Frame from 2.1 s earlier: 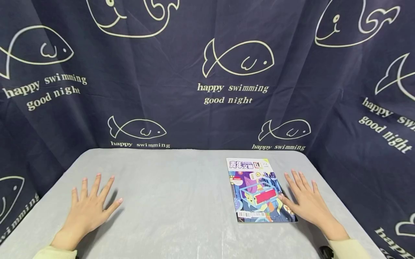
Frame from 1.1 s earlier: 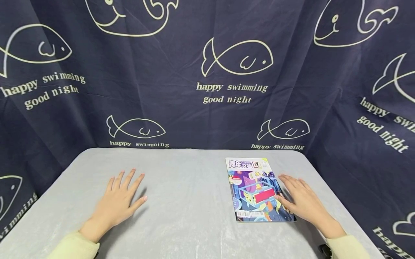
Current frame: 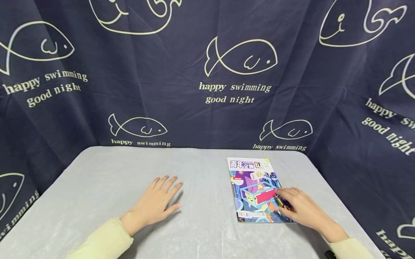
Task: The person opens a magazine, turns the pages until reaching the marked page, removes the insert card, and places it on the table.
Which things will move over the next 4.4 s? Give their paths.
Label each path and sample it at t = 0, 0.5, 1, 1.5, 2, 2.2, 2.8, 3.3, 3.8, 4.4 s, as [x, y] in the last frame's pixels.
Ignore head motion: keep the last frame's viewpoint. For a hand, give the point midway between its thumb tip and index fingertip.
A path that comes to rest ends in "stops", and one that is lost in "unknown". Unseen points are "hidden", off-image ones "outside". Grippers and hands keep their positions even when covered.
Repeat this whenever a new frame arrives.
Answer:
left hand: [185, 195] [200, 200] [218, 207] [232, 211] [243, 214] [246, 214] [250, 217] stops
right hand: [281, 201] [281, 206] [281, 210] [282, 214] [283, 216] [283, 216] [284, 216] [287, 212] [288, 208] [287, 204]

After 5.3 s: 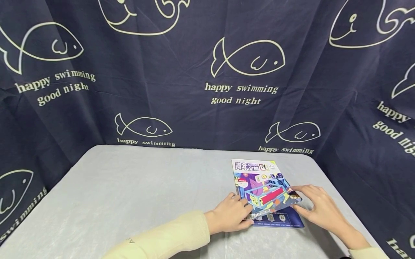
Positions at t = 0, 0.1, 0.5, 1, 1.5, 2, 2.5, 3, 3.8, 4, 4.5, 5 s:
colorful magazine: [263, 191] [263, 191] [263, 191] [263, 190] [263, 191] [263, 190] [262, 190] [261, 190] [255, 189] [253, 189] [249, 190] [245, 190]
left hand: [255, 218] [255, 218] [255, 215] [256, 211] [257, 208] [255, 206] [255, 209] [252, 210] [249, 210] [247, 209] stops
right hand: [297, 198] [298, 197] [300, 194] [291, 204] [286, 213] [285, 218] [286, 220] [287, 220] [288, 221] [288, 221] [291, 218] [295, 216]

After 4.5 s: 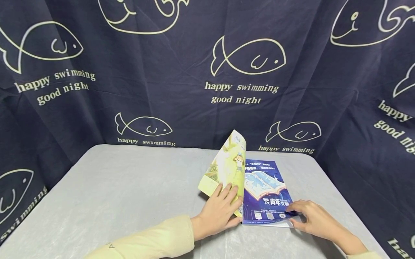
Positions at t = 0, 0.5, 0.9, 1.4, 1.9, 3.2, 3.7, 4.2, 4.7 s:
colorful magazine: [249, 189] [245, 189] [241, 189] stops
left hand: [246, 210] [245, 211] [243, 212] [242, 214] [240, 215] [251, 215] [253, 216] [251, 213] [250, 212]
right hand: [291, 218] [295, 215] [295, 214] [296, 212] [296, 210] [292, 198] [291, 196] [293, 195] [295, 191]

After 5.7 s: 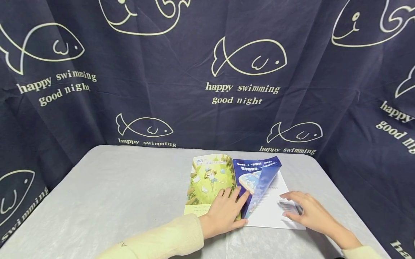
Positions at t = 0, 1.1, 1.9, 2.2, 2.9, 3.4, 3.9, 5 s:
left hand: [253, 207] [255, 207] [255, 211] [253, 210] [250, 210] [250, 210] [248, 210] [246, 213]
right hand: [288, 207] [287, 219] [287, 221] [287, 221] [291, 218] [290, 219] [292, 221] [291, 223]

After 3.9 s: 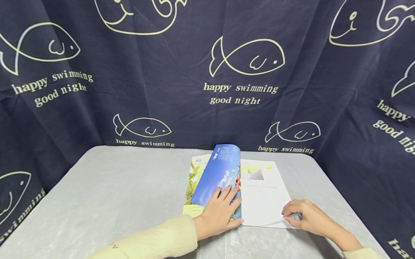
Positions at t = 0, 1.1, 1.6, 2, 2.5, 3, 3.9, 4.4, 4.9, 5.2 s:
right hand: [290, 220] [289, 222] [288, 219] [290, 216] [290, 209] [290, 205] [289, 203] [290, 199] [294, 194] [294, 193]

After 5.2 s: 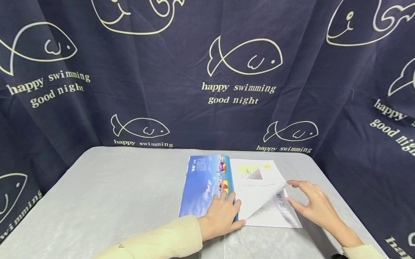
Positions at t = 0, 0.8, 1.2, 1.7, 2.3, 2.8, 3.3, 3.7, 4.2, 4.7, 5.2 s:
left hand: [246, 214] [249, 207] [251, 205] [252, 208] [250, 208] [250, 209] [249, 210] [248, 211] [249, 212] [246, 213] [244, 213]
right hand: [292, 192] [286, 202] [283, 209] [282, 214] [283, 218] [283, 219] [284, 219] [286, 217] [288, 216] stops

